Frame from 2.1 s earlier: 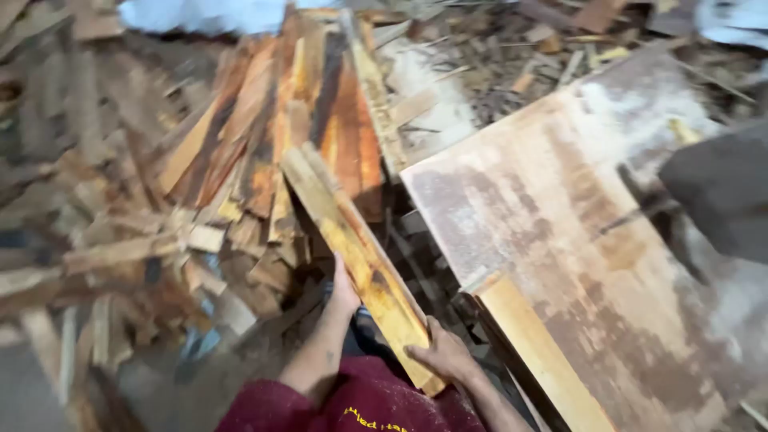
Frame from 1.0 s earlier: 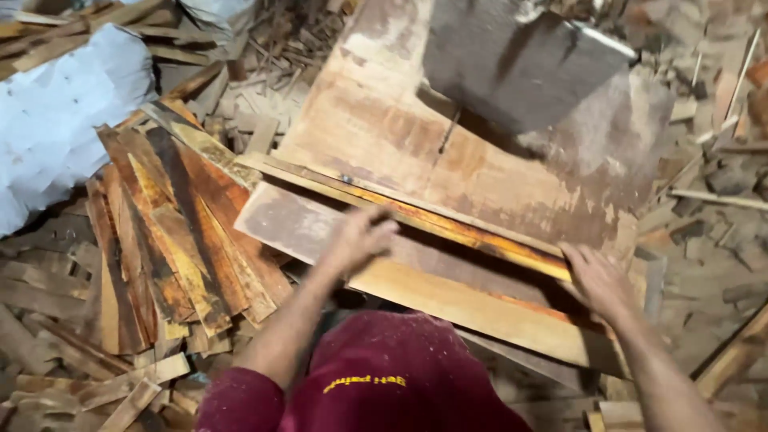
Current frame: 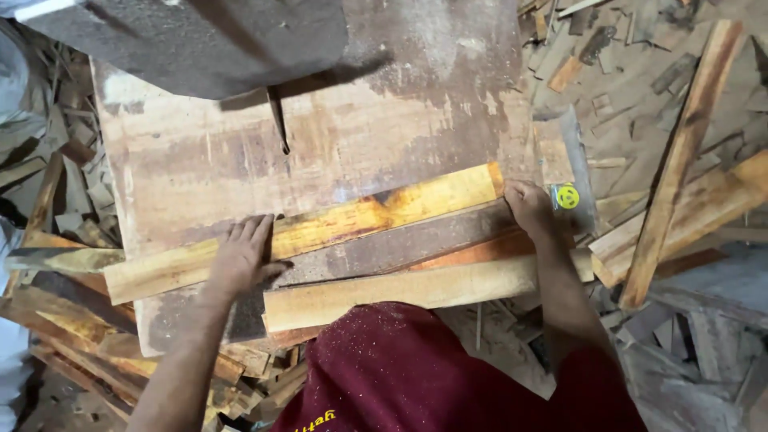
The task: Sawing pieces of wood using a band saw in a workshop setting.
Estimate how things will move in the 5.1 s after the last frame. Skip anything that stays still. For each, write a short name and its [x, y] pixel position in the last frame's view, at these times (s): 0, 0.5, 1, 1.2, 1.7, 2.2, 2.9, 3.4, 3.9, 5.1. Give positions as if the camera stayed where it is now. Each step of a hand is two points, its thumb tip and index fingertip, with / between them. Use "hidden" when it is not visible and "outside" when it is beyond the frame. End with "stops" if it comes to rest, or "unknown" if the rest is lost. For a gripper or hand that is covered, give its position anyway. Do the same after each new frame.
bundle of knotty yellow planks: [310, 232] [324, 232] [333, 234] [334, 236] [334, 237] [329, 231] [311, 242] [311, 242] [150, 286] [172, 290]
smooth pale plank: [426, 289] [426, 289] [426, 289] [426, 289] [426, 289] [426, 289] [429, 287] [350, 240] [358, 227] [329, 258]
left hand: [287, 268]/[269, 214] [308, 265]/[291, 213] [312, 261]/[296, 216] [312, 264]/[300, 217] [312, 266]/[299, 221] [311, 260]/[296, 214] [342, 334]/[332, 277] [260, 288]/[244, 239] [276, 274]/[248, 231] [272, 269]/[258, 241]
right hand: [508, 186]/[507, 180] [503, 186]/[507, 187] [501, 202]/[512, 194] [498, 200]/[511, 193] [488, 204]/[503, 189] [484, 197]/[507, 183] [563, 253]/[590, 256] [491, 206]/[506, 198] [496, 197]/[510, 191] [454, 200]/[469, 168]

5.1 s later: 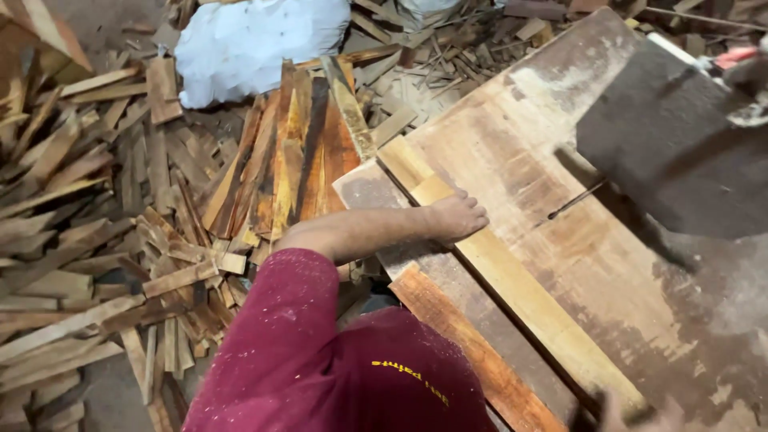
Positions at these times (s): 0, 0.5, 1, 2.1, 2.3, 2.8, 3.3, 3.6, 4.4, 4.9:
bundle of knotty yellow planks: [404, 164] [405, 162] [456, 200] [532, 230] [536, 227] [546, 221] [561, 217] [569, 212] [580, 190] hidden
smooth pale plank: [528, 300] [533, 298] [574, 334] [661, 369] [661, 365] [670, 358] [690, 356] [701, 349] [715, 336] [675, 342]
left hand: [454, 240]/[479, 220] [471, 231]/[485, 216] [434, 209]/[462, 177] [505, 233]/[536, 200] [507, 232]/[540, 198] [519, 225]/[553, 192] [532, 218]/[567, 182] [538, 211]/[574, 176] [547, 192]/[559, 167] [421, 219]/[435, 176]
right hand: [607, 394]/[656, 399] [452, 252]/[490, 216] [496, 287]/[538, 258] [576, 319]/[626, 292] [579, 317]/[630, 289] [591, 309]/[643, 283] [604, 304]/[661, 276] [611, 294]/[669, 270] [630, 276]/[689, 261] [639, 297]/[666, 311]

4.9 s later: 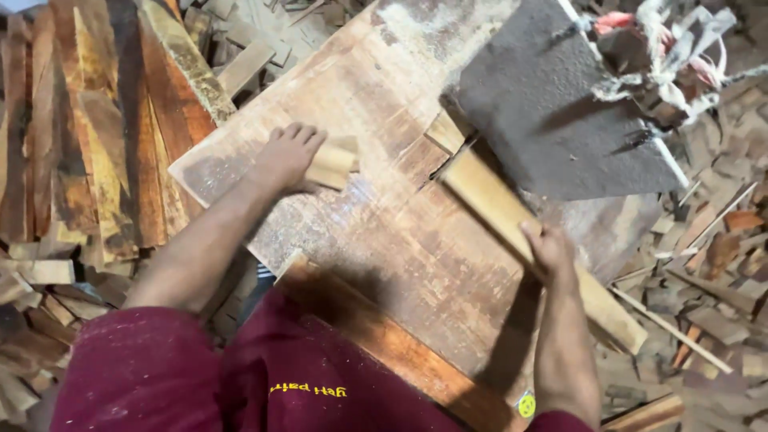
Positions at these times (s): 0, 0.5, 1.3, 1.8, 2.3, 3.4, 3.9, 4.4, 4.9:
smooth pale plank: [540, 248] [523, 256] [522, 246] [538, 244] [502, 288] [475, 329] stops
stack of short pale wood blocks: [324, 163] [301, 157] [301, 157] [301, 157] [301, 157] [434, 232] [451, 223] [447, 217] [447, 204]
left hand: [320, 190]/[327, 136] [479, 235]/[501, 206] [488, 200]/[500, 189] [506, 192]/[506, 189] [442, 260]/[472, 232] [409, 238]/[446, 209] [427, 240]/[447, 193] [426, 238]/[434, 180] [427, 213]/[438, 187]
right hand: [522, 225]/[538, 230] [503, 233]/[515, 227] [515, 214]/[520, 215] [535, 205]/[537, 207] [490, 256]/[494, 264] [463, 242]/[467, 229] [452, 239]/[475, 224] [444, 235]/[483, 218] [445, 229]/[479, 208]

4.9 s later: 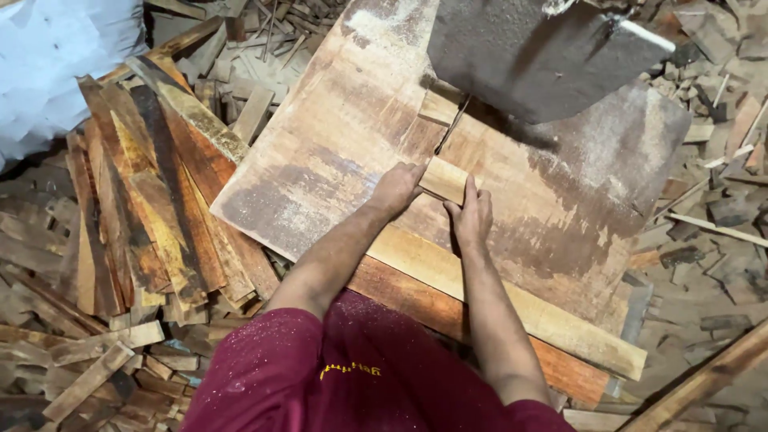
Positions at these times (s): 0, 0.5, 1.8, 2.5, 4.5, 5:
stack of short pale wood blocks: [434, 178] [443, 170] [438, 127] [296, 201] hidden hidden
long orange plank: hidden hidden [223, 232] [223, 232] [223, 232] [236, 223]
reddish orange plank: hidden hidden hidden [224, 203] [224, 203] [203, 200]
left hand: [421, 192]/[424, 165] [423, 181]/[431, 156] [405, 117]/[410, 113] [302, 226]/[279, 206] [225, 352]/[232, 353] [220, 327]/[235, 326]
right hand: [445, 204]/[471, 176] [446, 194]/[473, 167] [458, 144]/[487, 135] [442, 267]/[460, 227] [214, 370]/[220, 355] [206, 262]/[223, 256]

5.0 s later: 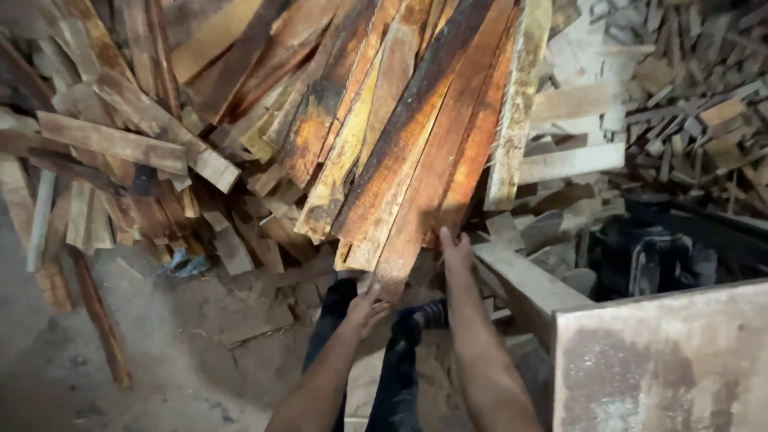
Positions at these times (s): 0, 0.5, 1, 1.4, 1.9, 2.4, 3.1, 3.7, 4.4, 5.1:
long orange plank: [442, 150] [426, 161] [436, 178] [475, 195] [465, 206] [477, 212] [483, 204] [478, 200] [479, 199] [466, 189]
reddish orange plank: [480, 132] [530, 145] [474, 223] stops
yellow plank with black stains: [396, 192] [396, 192] [416, 187] [426, 185] [418, 164] [461, 195] [453, 191] [465, 203] [464, 197] [478, 217]
dark brown and orange plank: [408, 126] [408, 126] [408, 126] [408, 126] [408, 126] [408, 126] [408, 126] [408, 126] [410, 144] [422, 185]
left hand: [374, 286]/[379, 289] [340, 278]/[359, 289] [418, 338]/[437, 363] [366, 260]/[371, 268] [364, 266]/[368, 269] [406, 318]/[420, 320] [395, 312]/[394, 294] [430, 333]/[430, 329] [386, 225]/[366, 219] [400, 323]/[401, 325]
right hand: [442, 230]/[450, 231] [496, 259]/[479, 260] [443, 288]/[434, 279] [471, 321]/[469, 319] [460, 331]/[454, 328] [472, 328]/[454, 324] [484, 315]/[476, 309] [467, 314]/[457, 307] [448, 318]/[441, 311] [447, 330]/[436, 319]

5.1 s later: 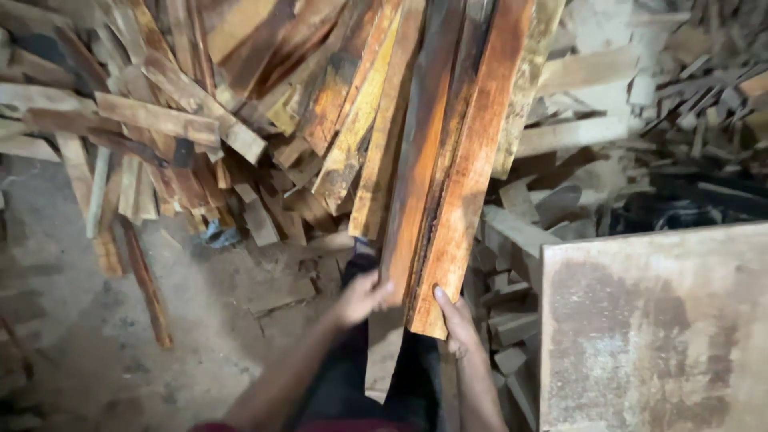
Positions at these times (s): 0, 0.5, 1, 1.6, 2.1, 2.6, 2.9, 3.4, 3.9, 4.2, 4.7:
small wood offcuts: hidden outside outside outside outside outside [752, 371] hidden hidden hidden hidden
long orange plank: [473, 168] [483, 226] [626, 390] outside outside outside outside outside outside outside outside
yellow plank with black stains: [446, 162] [452, 208] outside outside outside outside outside outside hidden hidden hidden
dark brown and orange plank: [420, 156] [460, 241] outside outside outside outside outside outside hidden hidden hidden
left hand: [392, 282]/[394, 286] [412, 293]/[419, 295] [563, 389]/[579, 360] outside outside outside outside outside outside outside outside
right hand: [436, 290]/[428, 283] [444, 326]/[435, 311] outside outside outside outside outside outside outside outside outside

